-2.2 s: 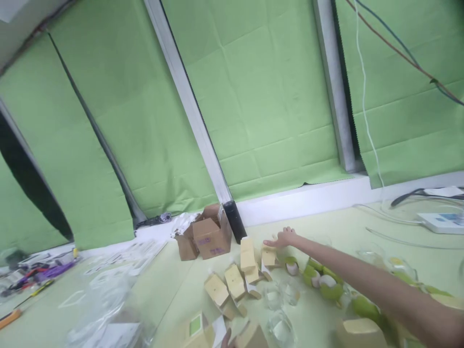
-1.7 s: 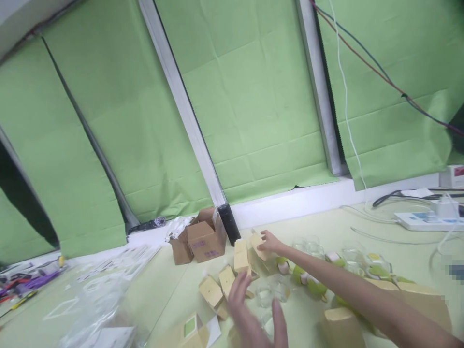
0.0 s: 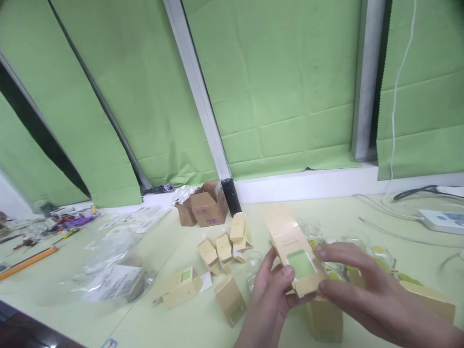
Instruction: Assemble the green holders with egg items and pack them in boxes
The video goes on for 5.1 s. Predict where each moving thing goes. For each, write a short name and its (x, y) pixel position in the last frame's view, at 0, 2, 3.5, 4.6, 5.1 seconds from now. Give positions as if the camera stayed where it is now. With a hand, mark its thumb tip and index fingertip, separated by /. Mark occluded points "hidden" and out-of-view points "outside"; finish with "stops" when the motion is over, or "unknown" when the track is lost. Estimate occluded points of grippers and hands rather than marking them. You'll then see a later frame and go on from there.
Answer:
tan carton with green label: (296, 257) (262, 224) stops
tan carton with green label: (238, 228) (297, 239) (291, 251) (232, 296) (232, 296)
tan carton with green label: (241, 245) (241, 245) (241, 245) (234, 239) (268, 242)
left hand: (292, 264)/(286, 241) (281, 241)/(296, 227) (291, 258)/(289, 234) unknown
right hand: (330, 279)/(314, 272) (324, 313)/(301, 238) (326, 290)/(311, 294) (223, 232)/(224, 226) (289, 284)/(275, 222)

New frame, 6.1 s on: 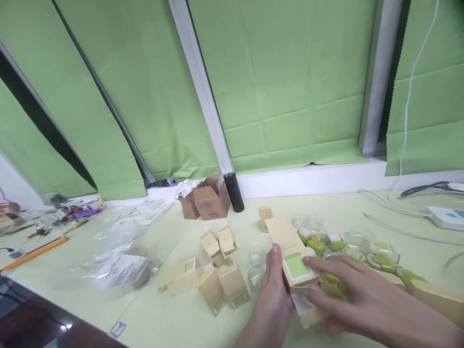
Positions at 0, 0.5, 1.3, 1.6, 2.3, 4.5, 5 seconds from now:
tan carton with green label: (293, 259) (294, 257) (299, 260) (290, 249) (252, 237) stops
tan carton with green label: (227, 242) (227, 242) (227, 242) (227, 242) (227, 213) (238, 239) (239, 242)
tan carton with green label: (211, 245) (211, 245) (211, 245) (211, 245) (211, 245) (211, 245) (208, 223)
left hand: (276, 246)/(295, 240) (278, 248)/(298, 243) (298, 260)/(297, 242) (287, 273)/(254, 227) (229, 203)/(226, 200) (236, 231)/(234, 224) (213, 220)/(209, 216)
right hand: (322, 299)/(303, 278) (330, 295)/(323, 294) (331, 298)/(325, 277) (285, 239)/(275, 223) (249, 231)/(244, 210) unknown

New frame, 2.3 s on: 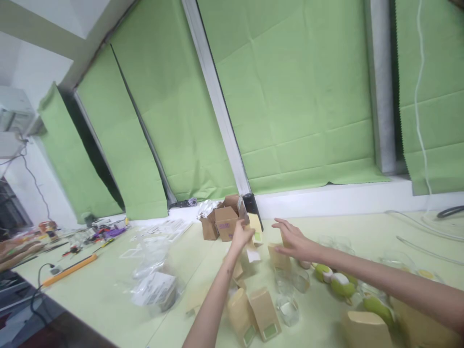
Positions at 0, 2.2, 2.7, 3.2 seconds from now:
tan carton with green label: (253, 231) (268, 257) stops
tan carton with green label: (236, 270) (236, 270) (234, 241) (337, 264)
left hand: (254, 222)/(250, 218) (261, 250)/(258, 244) (238, 239)/(234, 235) (338, 267)/(325, 248)

